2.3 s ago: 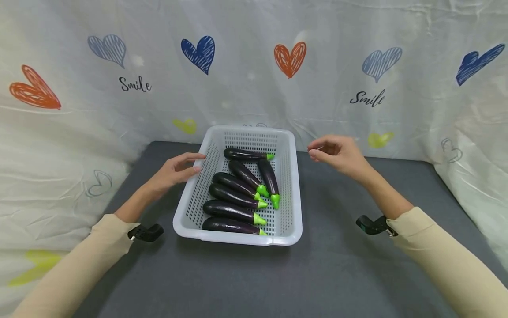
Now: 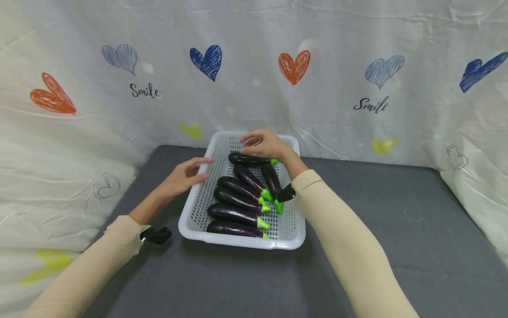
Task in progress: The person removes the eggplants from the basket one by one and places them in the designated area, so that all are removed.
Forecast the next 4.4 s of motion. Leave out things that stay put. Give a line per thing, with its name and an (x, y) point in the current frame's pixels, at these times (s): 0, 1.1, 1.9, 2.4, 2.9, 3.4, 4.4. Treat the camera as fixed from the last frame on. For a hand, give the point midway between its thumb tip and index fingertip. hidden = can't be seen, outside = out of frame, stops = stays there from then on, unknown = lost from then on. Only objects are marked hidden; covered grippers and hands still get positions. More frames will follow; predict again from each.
dark purple eggplant with green stem: (252, 160) (252, 160) (247, 159) (247, 159) (246, 159) (242, 144) (247, 131)
right hand: (239, 147) (242, 154) (240, 158) (241, 159) (241, 157) (235, 142) (242, 125)

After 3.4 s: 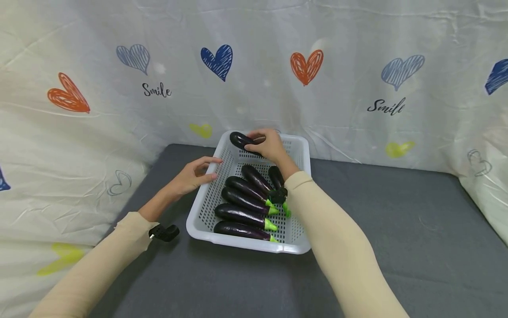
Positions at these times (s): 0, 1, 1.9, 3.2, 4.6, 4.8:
dark purple eggplant with green stem: (251, 145) (256, 132) (299, 124) (341, 152) (338, 173) (335, 175)
right hand: (244, 142) (251, 125) (299, 117) (340, 145) (342, 156) (340, 156)

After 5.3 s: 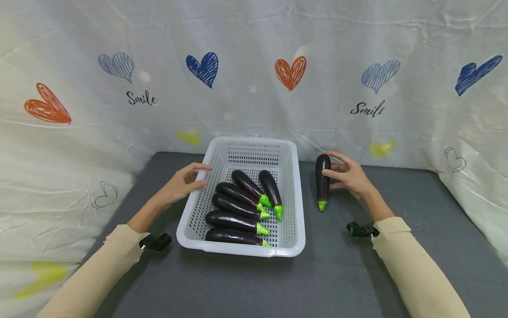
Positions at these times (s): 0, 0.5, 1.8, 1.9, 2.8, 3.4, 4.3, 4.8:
right hand: (325, 162) (323, 166) (327, 173) (328, 173) (342, 167) (325, 161) (291, 151) (278, 139)

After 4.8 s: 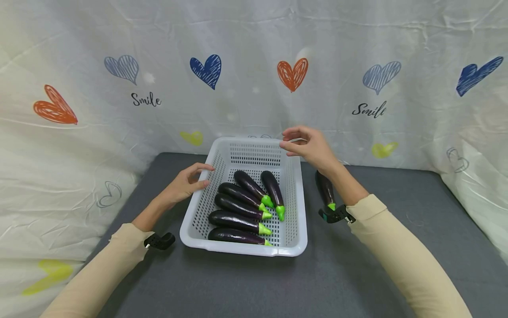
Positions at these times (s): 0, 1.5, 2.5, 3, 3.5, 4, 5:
dark purple eggplant with green stem: (252, 186) (252, 186) (252, 186) (251, 187) (251, 184) (248, 180) (247, 164)
right hand: (280, 140) (237, 159) (237, 167) (235, 174) (234, 173) (233, 166) (236, 146)

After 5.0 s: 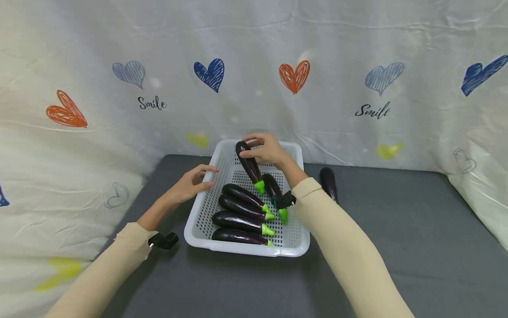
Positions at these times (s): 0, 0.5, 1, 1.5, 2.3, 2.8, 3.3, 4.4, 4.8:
dark purple eggplant with green stem: (250, 165) (254, 160) (262, 155) (273, 158) (291, 162) (304, 162) (324, 165) (349, 185) (354, 192)
right hand: (240, 148) (246, 140) (257, 132) (269, 134) (288, 138) (304, 141) (325, 144) (352, 166) (355, 173)

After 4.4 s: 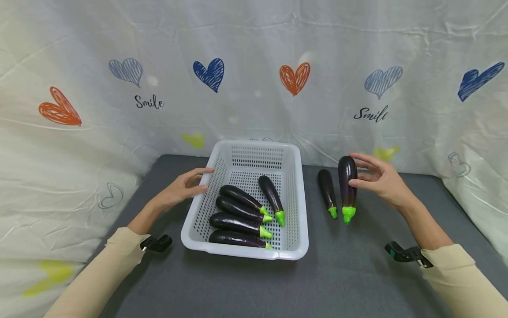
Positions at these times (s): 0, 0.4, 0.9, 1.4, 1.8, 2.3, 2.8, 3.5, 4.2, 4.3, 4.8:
dark purple eggplant with green stem: (348, 187) (352, 195) (353, 198) (348, 193) (344, 194) (343, 194) (344, 195) (340, 197) stops
right hand: (350, 169) (354, 176) (354, 180) (349, 177) (346, 177) (345, 178) (345, 180) (351, 174) (346, 171) (344, 170) (331, 170)

